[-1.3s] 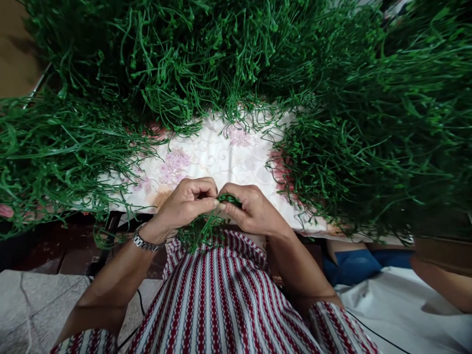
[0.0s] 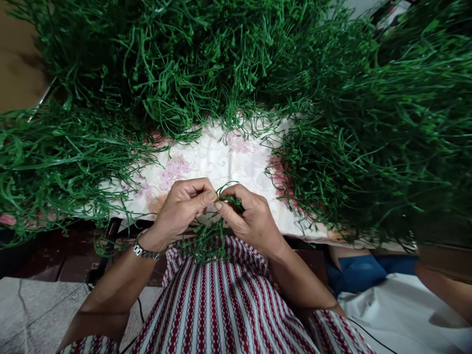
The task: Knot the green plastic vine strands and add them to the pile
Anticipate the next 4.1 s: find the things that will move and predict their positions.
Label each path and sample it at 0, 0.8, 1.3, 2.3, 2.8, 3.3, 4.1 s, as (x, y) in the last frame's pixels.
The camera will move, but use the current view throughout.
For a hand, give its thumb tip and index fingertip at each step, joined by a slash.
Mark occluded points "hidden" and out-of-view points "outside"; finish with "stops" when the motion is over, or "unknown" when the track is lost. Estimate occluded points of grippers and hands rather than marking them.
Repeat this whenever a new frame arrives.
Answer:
green vine strand bunch: (208, 234) (230, 235) (226, 234) (237, 244) (223, 226) (219, 205) (243, 208)
small bundle of green vine pieces: (232, 203) (246, 192) (240, 197) (231, 213) (280, 180) (256, 206) (277, 191)
left hand: (220, 193)/(213, 204) (217, 184)/(212, 194) (215, 183)/(220, 189) (208, 211)/(206, 226) (199, 174)/(202, 181) (202, 149)/(204, 152) (246, 187)/(243, 187)
right hand: (218, 203)/(220, 201) (229, 190)/(226, 195) (229, 192)/(222, 188) (217, 222)/(229, 220) (301, 149)/(283, 167) (238, 205)/(240, 199) (258, 188)/(255, 188)

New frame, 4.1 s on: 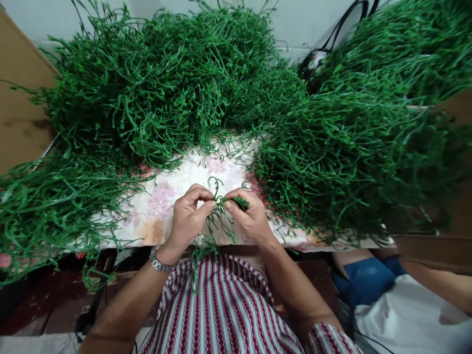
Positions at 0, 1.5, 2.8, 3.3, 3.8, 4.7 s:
green vine strand bunch: (214, 221) (208, 251) (201, 243) (193, 250) (196, 266) (193, 243)
small bundle of green vine pieces: (240, 203) (233, 226) (233, 210) (223, 226) (235, 251) (225, 212)
left hand: (215, 202)/(212, 203) (222, 229)/(210, 238) (217, 210)/(210, 217) (213, 225)/(204, 236) (219, 261)/(201, 268) (213, 203)/(215, 204)
right hand: (224, 201)/(224, 202) (226, 234)/(226, 238) (223, 207)/(224, 214) (219, 231)/(220, 236) (223, 263)/(223, 267) (208, 214)/(210, 215)

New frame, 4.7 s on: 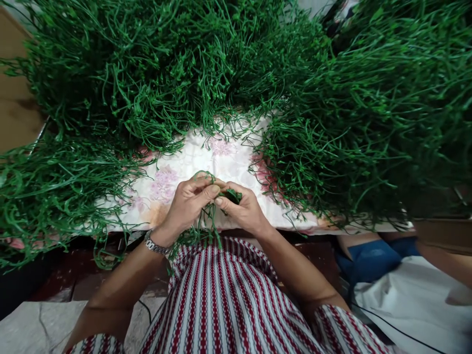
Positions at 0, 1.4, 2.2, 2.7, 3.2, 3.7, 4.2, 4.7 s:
green vine strand bunch: (199, 228) (200, 240) (185, 237) (186, 238) (189, 237) (193, 249) (185, 236) (186, 234)
small bundle of green vine pieces: (232, 196) (228, 225) (224, 198) (223, 205) (223, 210) (231, 233) (222, 204) (220, 211)
left hand: (219, 187)/(222, 187) (214, 238)/(200, 247) (210, 201)/(206, 206) (213, 200)/(204, 203) (211, 201)/(203, 208) (205, 242)/(191, 246) (210, 198)/(203, 207) (208, 196)/(202, 204)
right hand: (214, 199)/(216, 200) (218, 242)/(225, 243) (214, 199)/(214, 206) (210, 207)/(216, 213) (211, 213)/(216, 217) (226, 246)/(233, 250) (209, 207)/(209, 210) (204, 216)/(209, 221)

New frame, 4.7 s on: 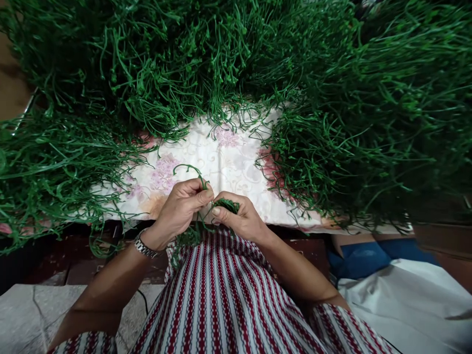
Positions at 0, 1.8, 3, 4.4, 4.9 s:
green vine strand bunch: (192, 228) (204, 209) (199, 204) (190, 207) (201, 221)
left hand: (217, 189)/(209, 197) (217, 150)/(207, 160) (198, 188)/(193, 182) (189, 195)/(189, 196) (192, 206)/(195, 207)
right hand: (212, 210)/(215, 215) (344, 167)/(322, 165) (226, 193)/(220, 187) (204, 235)/(193, 226) (200, 208)/(199, 206)

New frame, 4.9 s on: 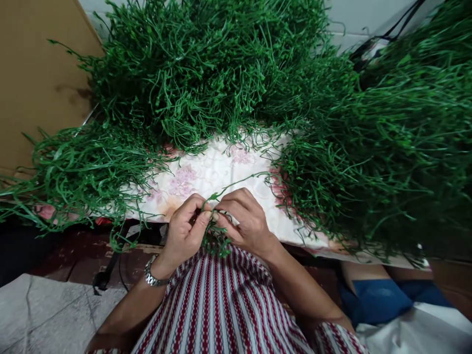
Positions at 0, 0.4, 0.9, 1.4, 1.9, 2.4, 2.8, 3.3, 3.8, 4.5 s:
green vine strand bunch: (215, 226) (214, 229) (213, 228) (202, 239) (217, 231) (223, 232) (213, 229) (228, 213) stops
left hand: (208, 212)/(211, 213) (211, 212)/(211, 216) (209, 220)/(208, 228) (209, 222)/(206, 228) (212, 216)/(215, 221) (213, 224)/(215, 237) (207, 207)/(208, 211) (224, 199)/(223, 199) (221, 200)/(221, 201) (221, 205)/(221, 202)
right hand: (216, 214)/(215, 212) (217, 215)/(210, 209) (221, 219)/(220, 225) (219, 218)/(221, 230) (212, 220)/(211, 220) (216, 236)/(221, 242) (244, 219)/(248, 226) (248, 194)/(247, 202) (260, 195)/(256, 201) (224, 208)/(222, 208)

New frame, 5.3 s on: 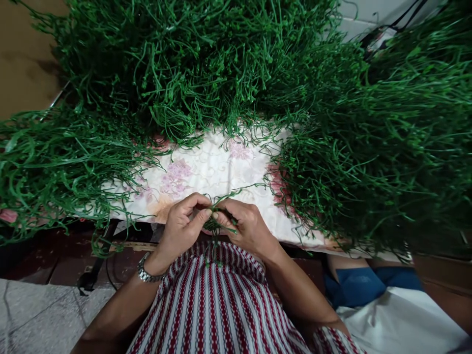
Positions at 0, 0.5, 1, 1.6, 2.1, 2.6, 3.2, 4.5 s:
green vine strand bunch: (214, 220) (210, 219) (212, 204) (212, 210) (214, 212) (213, 221) (210, 226) (214, 217)
left hand: (209, 208)/(210, 209) (206, 204)/(202, 213) (200, 188)/(196, 195) (208, 191)/(205, 198) (218, 193)/(218, 197) (220, 201)/(221, 202) unknown
right hand: (215, 215)/(214, 216) (213, 215)/(214, 224) (232, 203)/(231, 210) (234, 197)/(230, 199) (217, 199)/(218, 203) (215, 210)/(228, 212) (212, 203)/(214, 210) (212, 202)/(216, 200)

